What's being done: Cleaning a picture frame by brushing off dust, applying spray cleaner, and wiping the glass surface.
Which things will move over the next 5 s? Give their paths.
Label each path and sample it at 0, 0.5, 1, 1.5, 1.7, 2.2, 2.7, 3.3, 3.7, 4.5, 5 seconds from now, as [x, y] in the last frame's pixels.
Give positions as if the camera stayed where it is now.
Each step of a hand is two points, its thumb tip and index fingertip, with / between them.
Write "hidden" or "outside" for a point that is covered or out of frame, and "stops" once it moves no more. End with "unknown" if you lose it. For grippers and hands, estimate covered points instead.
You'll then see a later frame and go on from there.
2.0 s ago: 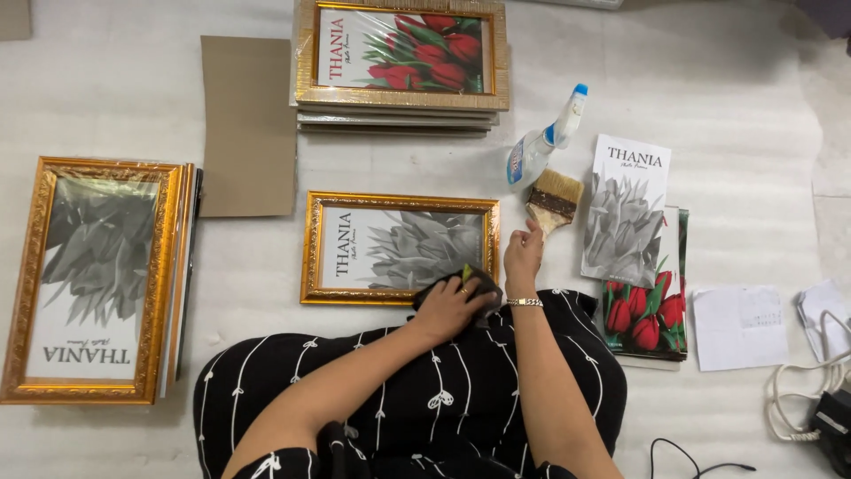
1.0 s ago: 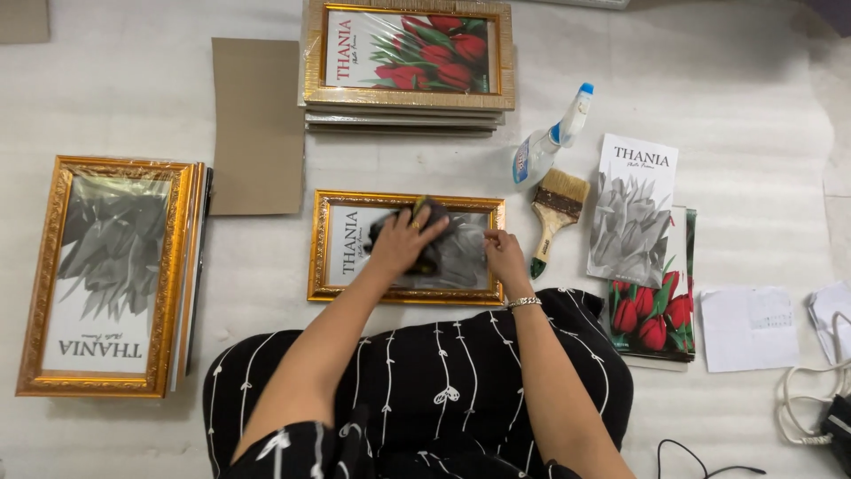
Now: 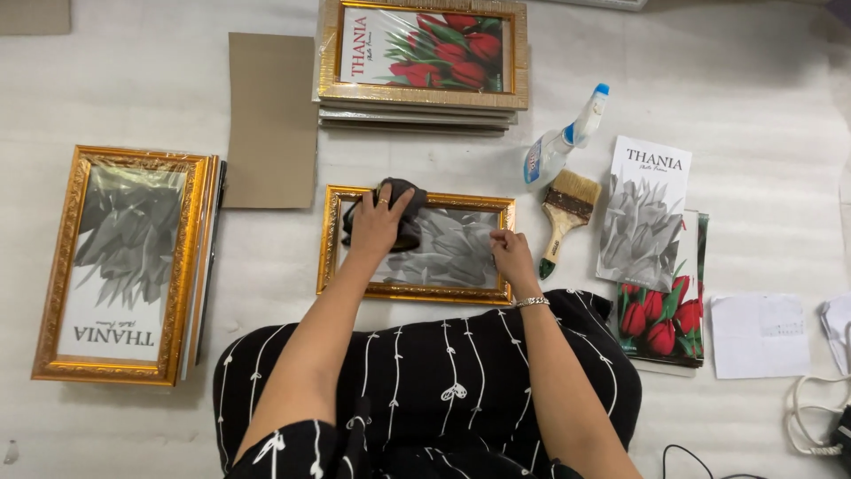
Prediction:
dark cleaning cloth: [388, 216] [364, 260] [356, 261] [356, 211] [353, 218] [350, 241] [390, 267] [426, 234] [441, 255] [471, 253] [478, 283]
left hand: [394, 211]/[411, 189] [367, 253]/[387, 238] [360, 263]/[375, 236] [355, 205]/[358, 176] [356, 217]/[357, 189] [355, 241]/[363, 214] [401, 264]/[410, 242] [436, 228]/[447, 207] [449, 246]/[467, 240] [481, 244]/[497, 237] [490, 294]/[506, 268]
right hand: [493, 246]/[490, 238] [490, 246]/[489, 238] [492, 245]/[489, 238] [491, 244]/[491, 237] [492, 244]/[490, 236] [489, 243]/[489, 236] [487, 245]/[487, 237] [502, 236]/[514, 231] [512, 232]/[532, 222] [523, 230]/[536, 219] [529, 227]/[539, 216]

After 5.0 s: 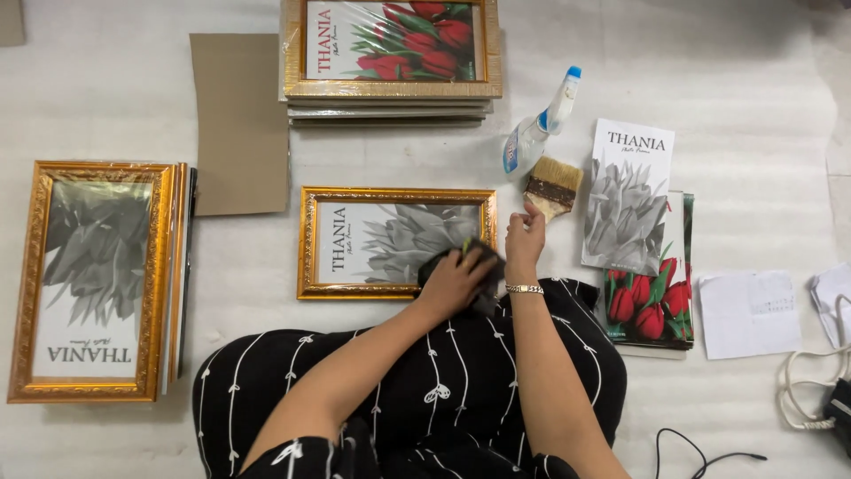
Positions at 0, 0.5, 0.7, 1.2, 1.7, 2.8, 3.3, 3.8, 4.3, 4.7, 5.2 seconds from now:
dark cleaning cloth: [467, 275] [467, 218] [418, 222] [366, 232] [454, 247] [459, 264] [321, 276] [422, 277] [422, 276] [324, 265] [456, 253]
left hand: [480, 285]/[494, 259] [477, 204]/[492, 187] [424, 210]/[437, 190] [369, 220]/[358, 194] [461, 238]/[479, 220] [472, 254]/[484, 234] [328, 268]/[347, 259] [440, 279]/[457, 272] [439, 276]/[457, 272] [339, 258]/[354, 239] [472, 239]/[490, 224]
right hand: [516, 216]/[526, 205] [516, 218]/[523, 208] [515, 218]/[520, 208] [515, 220]/[517, 209] [516, 218]/[519, 206] [515, 216]/[515, 206] [510, 217]/[508, 208] stops

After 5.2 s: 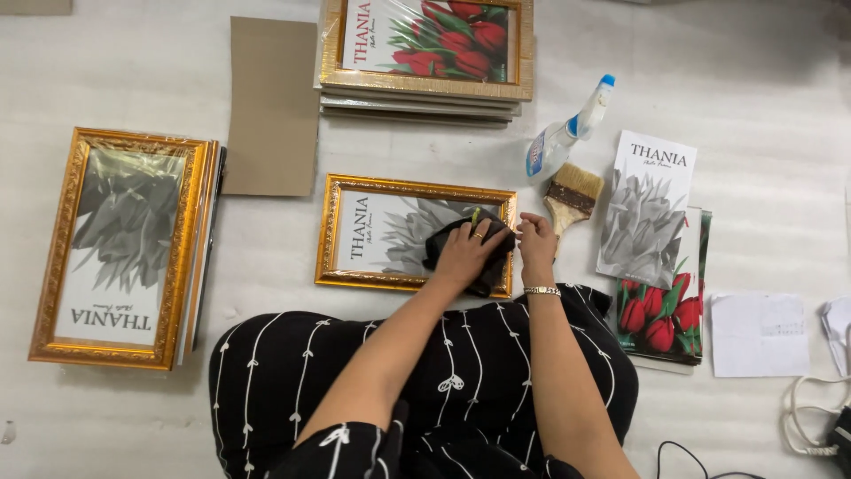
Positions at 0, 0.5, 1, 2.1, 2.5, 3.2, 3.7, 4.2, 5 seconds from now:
dark cleaning cloth: [471, 254] [339, 227] [476, 229] [466, 239] [432, 241] [454, 260] [402, 274] [295, 245] [291, 252]
left hand: [488, 242]/[507, 228] [348, 215]/[346, 188] [495, 215]/[504, 194] [479, 225]/[487, 200] [445, 234]/[465, 216] [466, 253]/[483, 230] [421, 281]/[437, 256] [294, 240]/[297, 210] [347, 230]/[331, 209]

